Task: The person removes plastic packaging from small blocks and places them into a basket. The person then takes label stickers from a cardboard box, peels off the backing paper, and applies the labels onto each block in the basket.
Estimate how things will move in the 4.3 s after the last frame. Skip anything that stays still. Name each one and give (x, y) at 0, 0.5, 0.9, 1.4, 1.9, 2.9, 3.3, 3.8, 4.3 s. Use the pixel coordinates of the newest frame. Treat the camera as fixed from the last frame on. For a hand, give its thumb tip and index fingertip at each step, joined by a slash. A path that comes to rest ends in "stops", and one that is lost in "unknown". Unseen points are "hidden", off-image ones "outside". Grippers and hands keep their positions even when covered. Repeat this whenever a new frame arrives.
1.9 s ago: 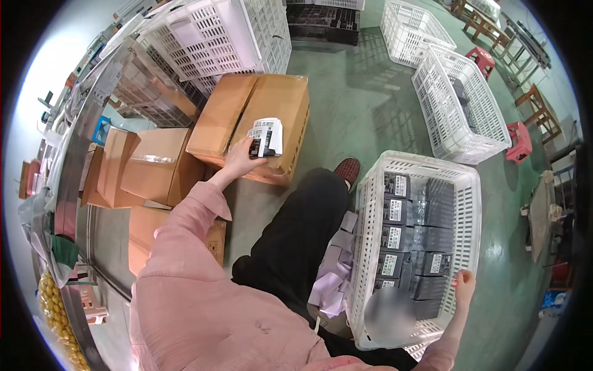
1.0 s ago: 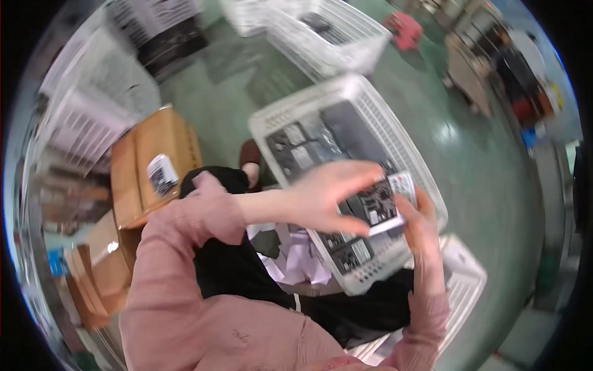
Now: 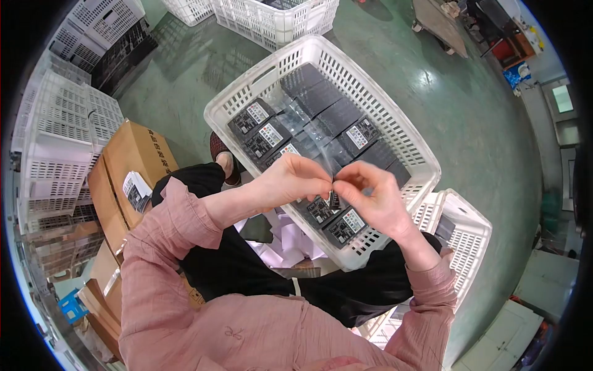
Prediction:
black and white label sticker: (332, 193) (329, 181) (333, 181) (385, 149) (327, 184) (379, 164) stops
white backing paper: (327, 195) (321, 190) (316, 180) (303, 198) hidden hidden hidden hidden hidden
left hand: (329, 190)/(331, 192) (328, 197)/(331, 198) (322, 190)/(322, 191) (281, 203)/(281, 204) (311, 165)/(324, 187) (310, 212)/(318, 190) (311, 219)/(321, 198) stops
right hand: (340, 187)/(345, 176) (335, 192)/(331, 188) (341, 185)/(336, 189) (401, 160)/(398, 164) (354, 191)/(347, 178) (384, 161)/(389, 168) (382, 155)/(386, 164) stops

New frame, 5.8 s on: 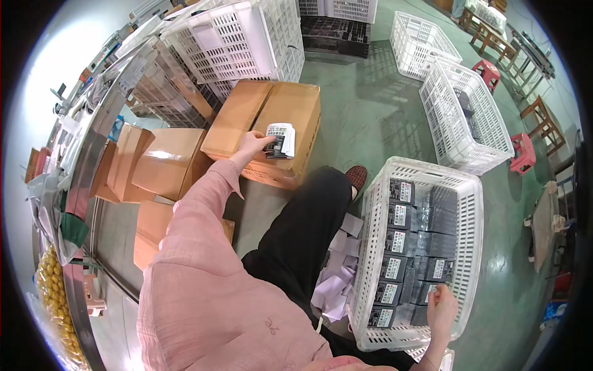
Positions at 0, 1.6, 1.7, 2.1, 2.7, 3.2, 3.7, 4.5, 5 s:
black and white label sticker: (277, 141) hidden hidden (455, 278) (446, 280) (439, 273) (434, 278) (434, 295) (437, 287)
white backing paper: hidden hidden hidden hidden (462, 281) (443, 269) (433, 267) (419, 285) (375, 291)
left hand: (273, 139)/(265, 140) (443, 268)/(441, 266) unknown
right hand: (432, 296)/(438, 290) (446, 277)/(448, 264) unknown

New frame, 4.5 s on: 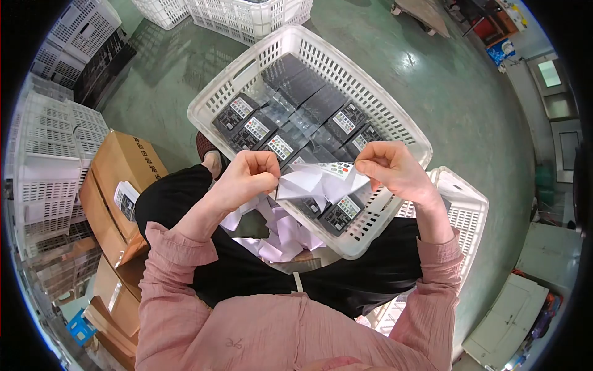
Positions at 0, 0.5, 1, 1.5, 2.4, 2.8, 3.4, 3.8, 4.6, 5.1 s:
black and white label sticker: (335, 174) (328, 161) (296, 167) (351, 150) (381, 163) stops
white backing paper: (304, 186) (276, 233) (276, 233) (276, 233) hidden hidden hidden hidden hidden hidden
left hand: (273, 183)/(274, 183) (284, 207)/(287, 212) (299, 178)/(307, 175) (294, 192)/(298, 176) (288, 226)/(297, 213) (289, 233)/(295, 218) (289, 238)/(296, 221) (290, 239)/(297, 223) stops
right hand: (359, 164)/(360, 170) (359, 163)/(355, 157) (339, 175)/(334, 149) (363, 152)/(364, 155) (390, 163)/(393, 167) (391, 162)/(393, 165) (393, 162)/(393, 166) (390, 163)/(393, 168) (368, 164)/(373, 165) (335, 174)/(338, 158)

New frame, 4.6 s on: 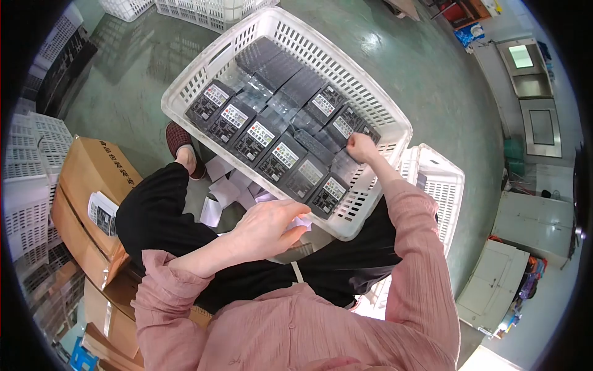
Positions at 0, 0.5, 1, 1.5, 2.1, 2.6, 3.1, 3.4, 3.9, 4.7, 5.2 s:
black and white label sticker: hidden hidden hidden (102, 216) (102, 215) (101, 217) (101, 216) (89, 219) (134, 130) (313, 143) (309, 145)
black vacuum-packed block: (313, 147) (308, 143) (314, 137) (306, 140) (280, 144) stops
white backing paper: hidden hidden hidden hidden hidden hidden hidden hidden (155, 113) (342, 137) (338, 138)
left hand: (302, 229)/(305, 213) (299, 230)/(301, 215) (281, 199)/(287, 180) (87, 216)/(82, 210) (102, 215)/(97, 229) (101, 219)/(99, 228) (96, 224)/(102, 228) (82, 228)/(85, 230) (105, 158)/(115, 156) (303, 179)/(307, 180) (300, 179)/(304, 182)
right hand: (349, 144)/(353, 145) (319, 157)/(320, 141) (327, 136)/(334, 130) (313, 143)/(325, 131) (293, 185)/(293, 159) (323, 174)/(315, 153) (330, 185)/(321, 163) (331, 184)/(323, 161) (316, 182)/(310, 143) (331, 151)/(325, 138) (324, 152)/(319, 139)

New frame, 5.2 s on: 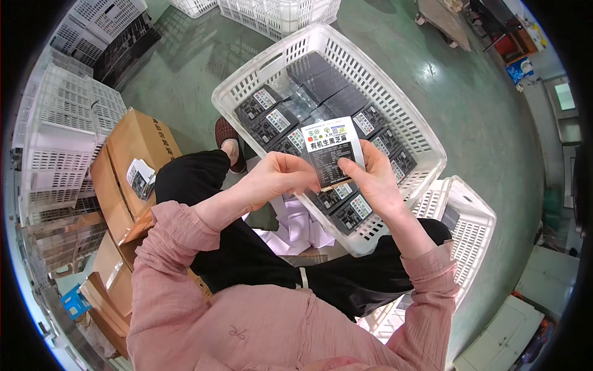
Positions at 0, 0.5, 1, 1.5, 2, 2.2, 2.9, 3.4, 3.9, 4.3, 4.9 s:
black and white label sticker: (333, 153) (330, 156) (322, 186) (365, 150) (326, 157) (313, 159) (323, 159) (319, 163) (317, 164) stops
white backing paper: (357, 148) (353, 151) (302, 164) (301, 216) hidden hidden hidden hidden hidden hidden hidden
left hand: (313, 180)/(318, 184) (314, 179)/(316, 183) (316, 190)/(319, 191) (272, 212)/(270, 213) (315, 171)/(324, 169) (305, 164)/(315, 163) (172, 134)/(172, 90) (166, 140)/(174, 110) (151, 167)/(155, 152) (122, 250)/(117, 245) (128, 176)/(121, 178)
right hand: (343, 160)/(342, 149) (339, 164)/(345, 145) (324, 180)/(321, 182) (385, 152)/(379, 153) (322, 186)/(325, 173) (328, 170)/(339, 144) (325, 160)/(326, 162) (320, 162)/(322, 163) (318, 163)/(322, 166) (318, 163)/(323, 167) (316, 153)/(318, 156)

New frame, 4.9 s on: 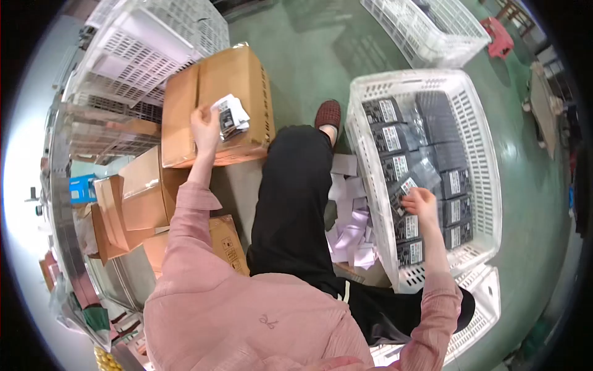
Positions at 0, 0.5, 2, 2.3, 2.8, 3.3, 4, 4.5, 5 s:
black and white label sticker: (225, 118) (221, 119) (451, 205) (448, 206) (434, 219) (459, 219) (428, 196) (440, 168) (453, 157)
white backing paper: hidden hidden (465, 208) (463, 207) (426, 198) (406, 218) hidden hidden hidden
left hand: (218, 108)/(207, 106) (223, 123)/(209, 127) (427, 213)/(426, 216) (425, 214)/(425, 218) (426, 222)/(426, 224) (382, 219)/(376, 217) (419, 194)/(420, 196) (408, 194)/(411, 174) (408, 210)/(418, 198)
right hand: (413, 189)/(411, 191) (456, 202)/(455, 198) (453, 212)/(454, 196) (449, 211)/(451, 195) (436, 223)/(431, 215) (474, 218)/(471, 217) (449, 210)/(460, 191) (443, 178)/(442, 182) (455, 159)/(453, 164)

